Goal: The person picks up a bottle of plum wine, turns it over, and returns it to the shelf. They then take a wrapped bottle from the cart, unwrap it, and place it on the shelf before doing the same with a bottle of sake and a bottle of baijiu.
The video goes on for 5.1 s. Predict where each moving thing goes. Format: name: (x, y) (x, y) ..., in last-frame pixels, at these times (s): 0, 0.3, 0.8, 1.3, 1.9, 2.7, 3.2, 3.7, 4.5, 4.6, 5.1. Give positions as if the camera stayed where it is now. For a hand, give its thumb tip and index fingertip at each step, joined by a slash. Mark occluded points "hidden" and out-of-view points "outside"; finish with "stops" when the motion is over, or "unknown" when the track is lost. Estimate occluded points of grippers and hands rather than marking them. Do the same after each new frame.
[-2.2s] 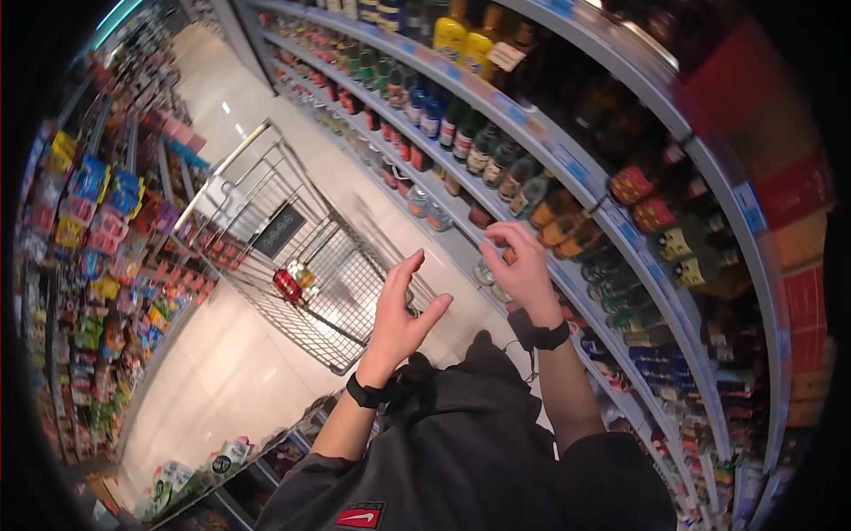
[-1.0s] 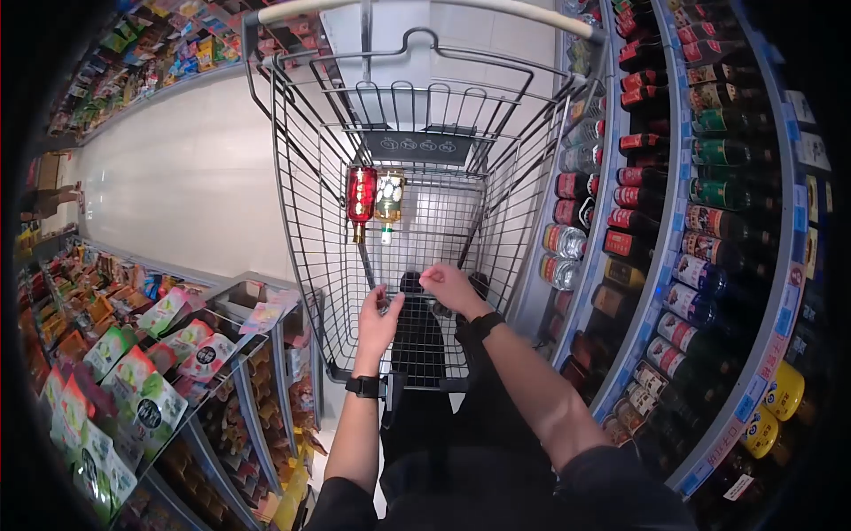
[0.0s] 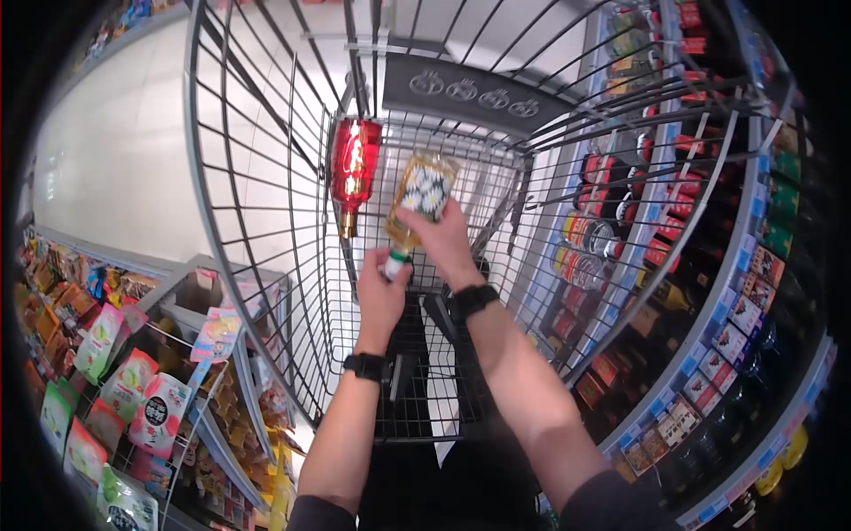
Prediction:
amber plum wine bottle with daisy label: (420, 203) (471, 305) (558, 515) outside outside outside outside outside outside outside outside
left hand: (407, 267)/(390, 255) (465, 407)/(442, 380) outside outside outside outside outside unknown
right hand: (402, 209)/(418, 197) (466, 332)/(467, 308) outside/(562, 516) outside outside outside outside outside outside outside outside

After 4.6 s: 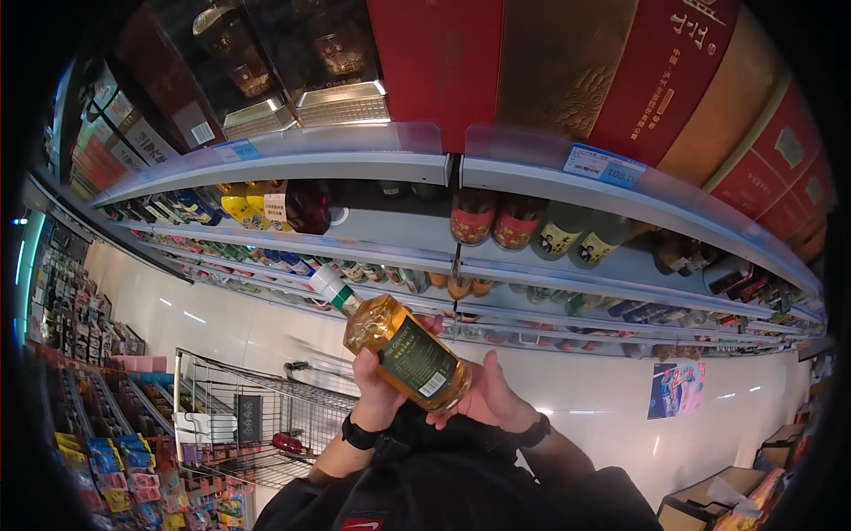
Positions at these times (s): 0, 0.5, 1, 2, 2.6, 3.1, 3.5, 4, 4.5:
amber plum wine bottle with daisy label: (403, 350) (432, 338) (368, 280) (364, 262) (352, 284) (372, 287) (355, 280) (377, 300) (376, 305)
left hand: (359, 344)/(413, 308) (398, 369)/(453, 288) (351, 275)/(363, 252) (338, 276)/(347, 240) (320, 275)/(355, 255) (371, 296)/(374, 263) (364, 294)/(360, 251) (386, 333)/(372, 261) (376, 334)/(382, 272)
right hand: (489, 353)/(427, 367) (498, 360)/(446, 336) (370, 327)/(412, 282) (392, 293)/(385, 265) (406, 286)/(355, 302) (423, 292)/(372, 303) (382, 312)/(376, 286) (382, 337)/(384, 280) (382, 361)/(372, 314)

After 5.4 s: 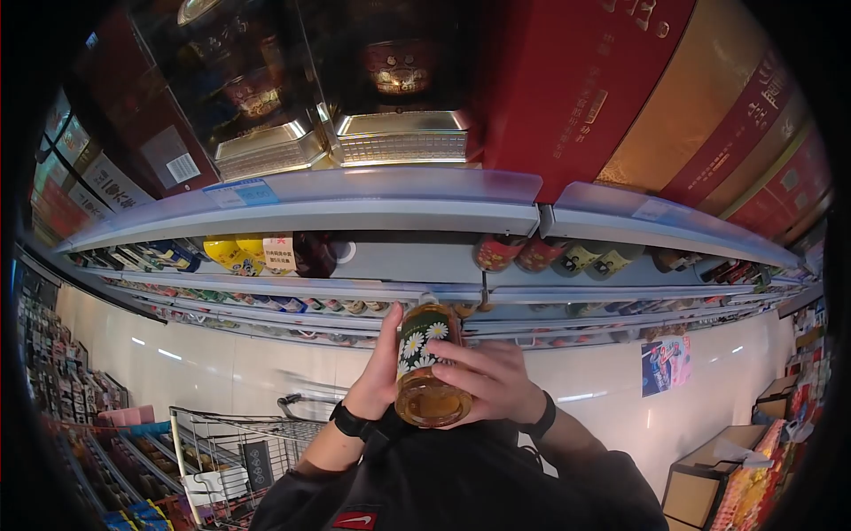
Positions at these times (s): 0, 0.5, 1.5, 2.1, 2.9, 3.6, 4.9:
amber plum wine bottle with daisy label: (429, 361) (433, 351) (425, 317) (428, 264) (434, 250) (444, 259) (446, 246)
left hand: (396, 305)/(448, 320) (376, 314)/(437, 326) (440, 327)/(406, 239) (438, 271)/(417, 230) (447, 250)/(427, 219) (457, 253)/(446, 237) (372, 465)/(345, 456)
right hand: (435, 416)/(433, 371) (419, 388)/(439, 310) (430, 367)/(435, 317) (433, 295)/(447, 246) (423, 287)/(466, 230) (428, 291)/(479, 240) (396, 466)/(370, 429)

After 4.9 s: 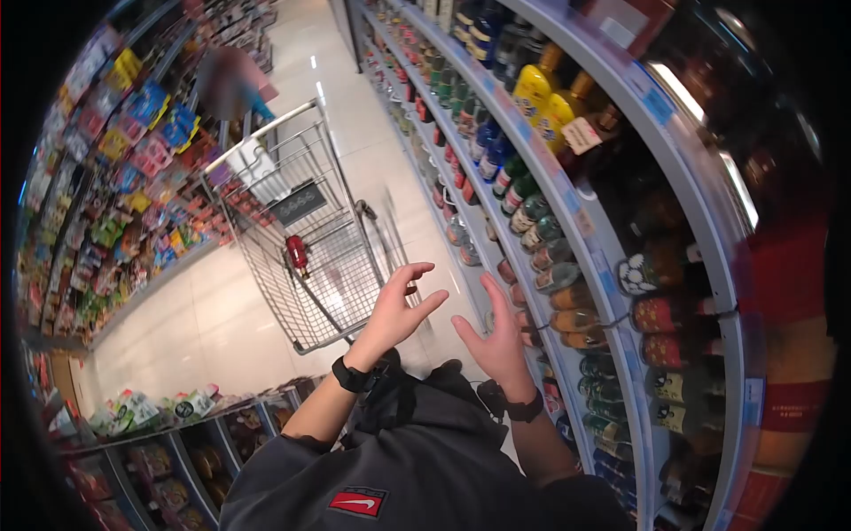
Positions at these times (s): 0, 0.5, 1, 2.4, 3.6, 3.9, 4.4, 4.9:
red glass bottle with gold cap: (296, 252) (296, 252) (296, 252) (300, 270) (550, 312) (563, 296) (559, 198) (540, 204)
left hand: (444, 297)/(431, 268) (274, 286)/(274, 274) (267, 267)/(265, 270) (268, 282)/(264, 270) (565, 360)/(578, 319) (560, 336)/(612, 278) (537, 189)/(568, 165) (539, 164)/(566, 171)
right hand: (459, 320)/(486, 278) (270, 304)/(276, 265) (268, 247)/(270, 233) (297, 258)/(295, 271) (585, 324)/(536, 309) (593, 314)/(549, 288) (568, 228)/(593, 236) (588, 285)/(534, 222)

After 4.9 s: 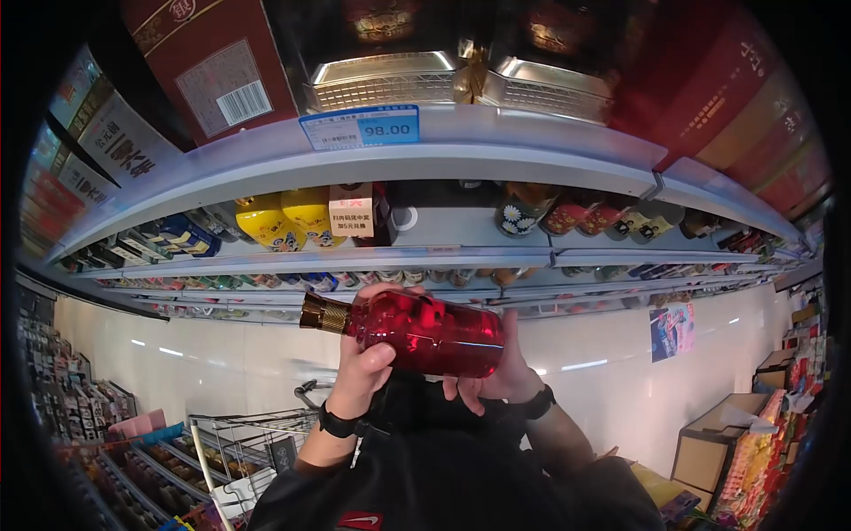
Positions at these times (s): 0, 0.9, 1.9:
red glass bottle with gold cap: (419, 333) (414, 338) (397, 343)
left hand: (388, 349)/(394, 285) (377, 352)/(393, 292) (375, 381)/(404, 291)
right hand: (520, 307)/(431, 339) (457, 406)/(468, 316) (501, 353)/(429, 333)

